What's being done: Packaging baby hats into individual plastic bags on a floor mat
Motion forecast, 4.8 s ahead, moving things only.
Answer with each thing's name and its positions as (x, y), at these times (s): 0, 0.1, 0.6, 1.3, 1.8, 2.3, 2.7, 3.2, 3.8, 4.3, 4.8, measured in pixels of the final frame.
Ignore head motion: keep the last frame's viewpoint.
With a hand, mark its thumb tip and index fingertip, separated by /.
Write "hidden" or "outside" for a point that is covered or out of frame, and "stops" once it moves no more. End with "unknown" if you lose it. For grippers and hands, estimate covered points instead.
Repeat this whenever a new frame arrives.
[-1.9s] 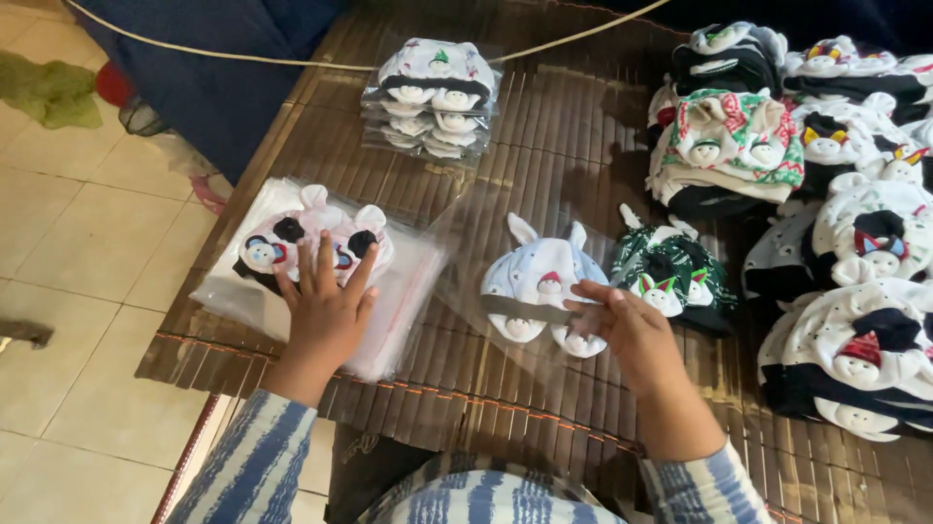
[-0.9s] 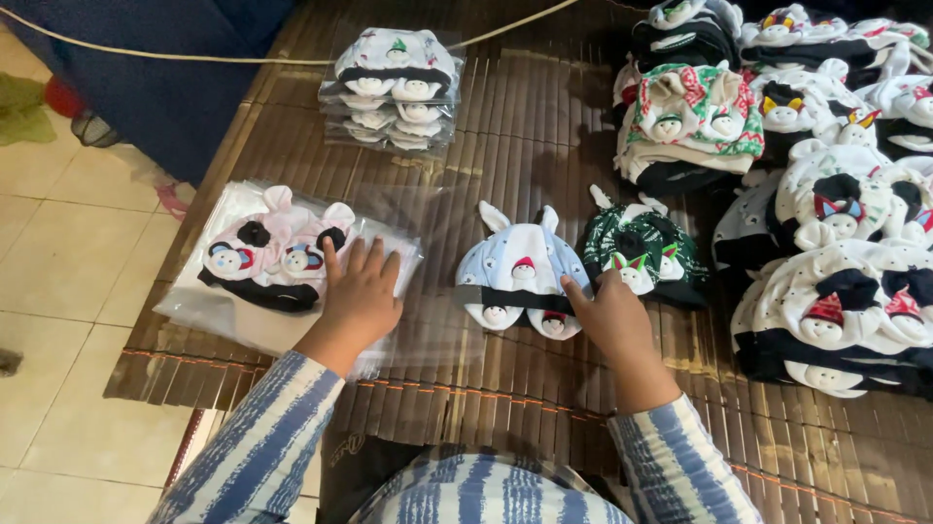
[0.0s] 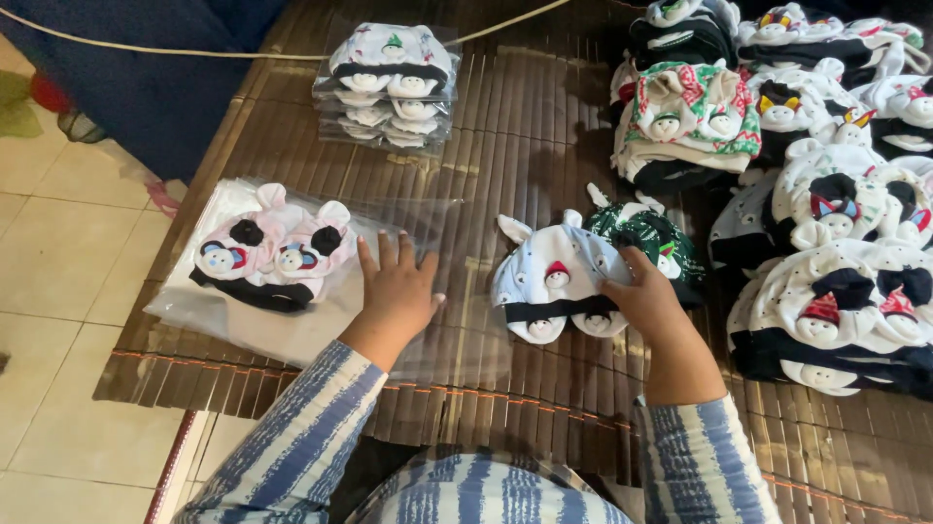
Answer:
light blue baby hat set with white ears: (558, 275) (565, 278) (570, 280) (550, 263) (547, 266) (548, 272) (565, 270) (637, 267) (602, 334) (616, 319) (571, 298)
clear plastic bag: (434, 288) (434, 288) (434, 288) (434, 288) (434, 288) (434, 288) (437, 293) (481, 255) (502, 225) (498, 232) (519, 249)
left hand: (439, 297)/(432, 260) (432, 297)/(447, 261) (517, 291)/(535, 287) (550, 292)/(555, 284) (552, 301)/(553, 289) (379, 395)/(406, 356) (411, 361)/(425, 348) (467, 300)/(462, 300) (499, 285)/(507, 268) (512, 301)/(525, 269) (551, 318)/(565, 280)
right hand: (599, 289)/(613, 258) (607, 290)/(619, 260) (609, 290)/(620, 261) (570, 289)/(578, 249) (552, 322)/(565, 266) (560, 309)/(580, 270) (573, 301)/(607, 262) (645, 303)/(693, 266) (625, 367)/(636, 314) (619, 331)/(647, 297) (566, 340)/(609, 305)

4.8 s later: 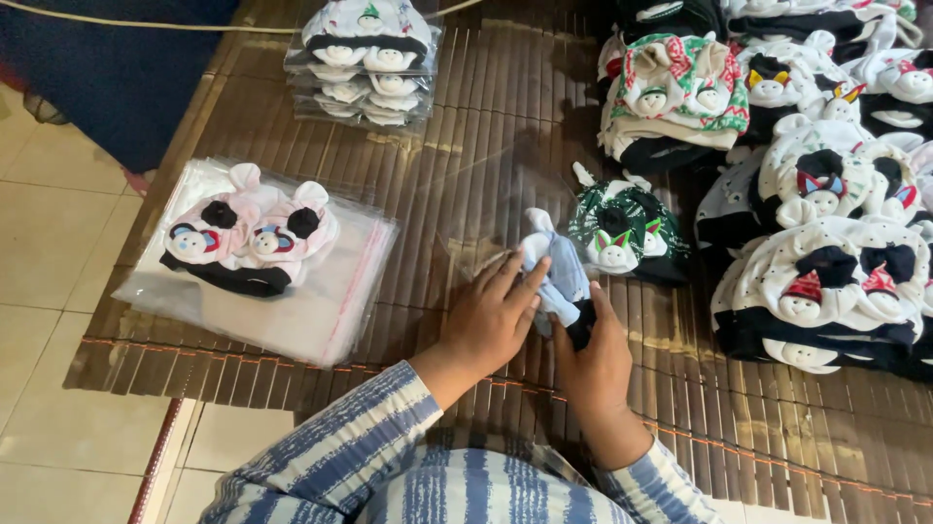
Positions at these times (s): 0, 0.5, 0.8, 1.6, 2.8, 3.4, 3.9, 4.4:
light blue baby hat set with white ears: (557, 277) (535, 236) (517, 232) (514, 241) (492, 228) (487, 224) stops
clear plastic bag: (503, 226) (519, 239) (506, 242) (505, 248) (491, 241) stops
left hand: (537, 297)/(551, 259) (565, 321)/(580, 280) (558, 310)/(564, 265) (543, 325)/(558, 288) (525, 321)/(554, 292) (521, 325)/(543, 298) (436, 254)/(411, 225) (428, 251)/(409, 221)
right hand: (552, 320)/(596, 284) (535, 288)/(572, 250) (509, 270)/(556, 231) (532, 330)/(518, 288) (477, 290)/(469, 247) (473, 287)/(464, 245) (564, 323)/(552, 324) (558, 252)/(562, 255)

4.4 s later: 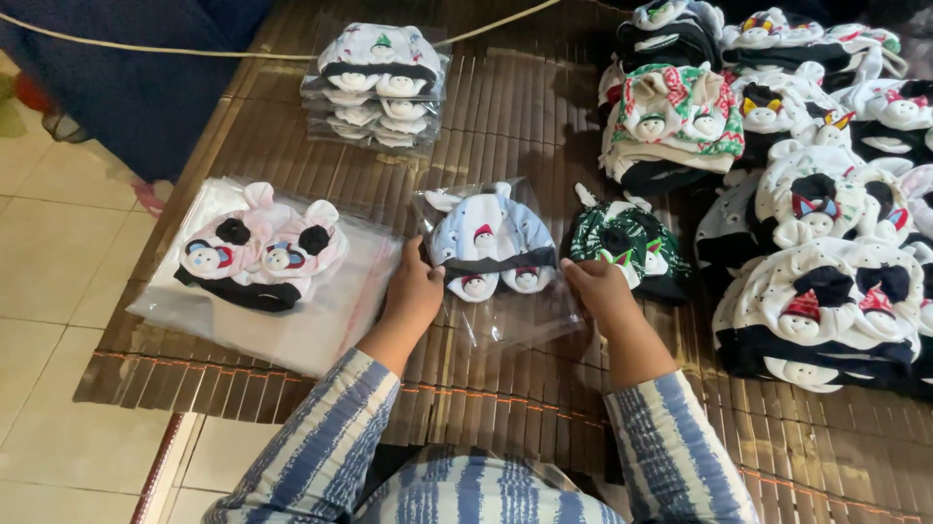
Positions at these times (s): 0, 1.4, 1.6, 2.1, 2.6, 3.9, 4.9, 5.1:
light blue baby hat set with white ears: (491, 242) (498, 257) (499, 256) stops
clear plastic bag: (496, 262) (498, 284) (499, 284) (500, 284) (500, 284) (500, 276) (505, 264) (506, 258)
left hand: (437, 272)/(419, 242) (496, 256)/(493, 212) (497, 256)/(492, 214) (470, 245)/(483, 216) (505, 298)/(504, 250) (436, 307)/(432, 303) (431, 302)/(424, 277) (429, 286)/(426, 258)
right hand: (565, 274)/(568, 277) (504, 249)/(507, 212) (504, 247)/(507, 212) (532, 250)/(533, 219) (508, 297)/(512, 252) (567, 307)/(567, 308) (574, 311)/(573, 305) (580, 297)/(578, 293)

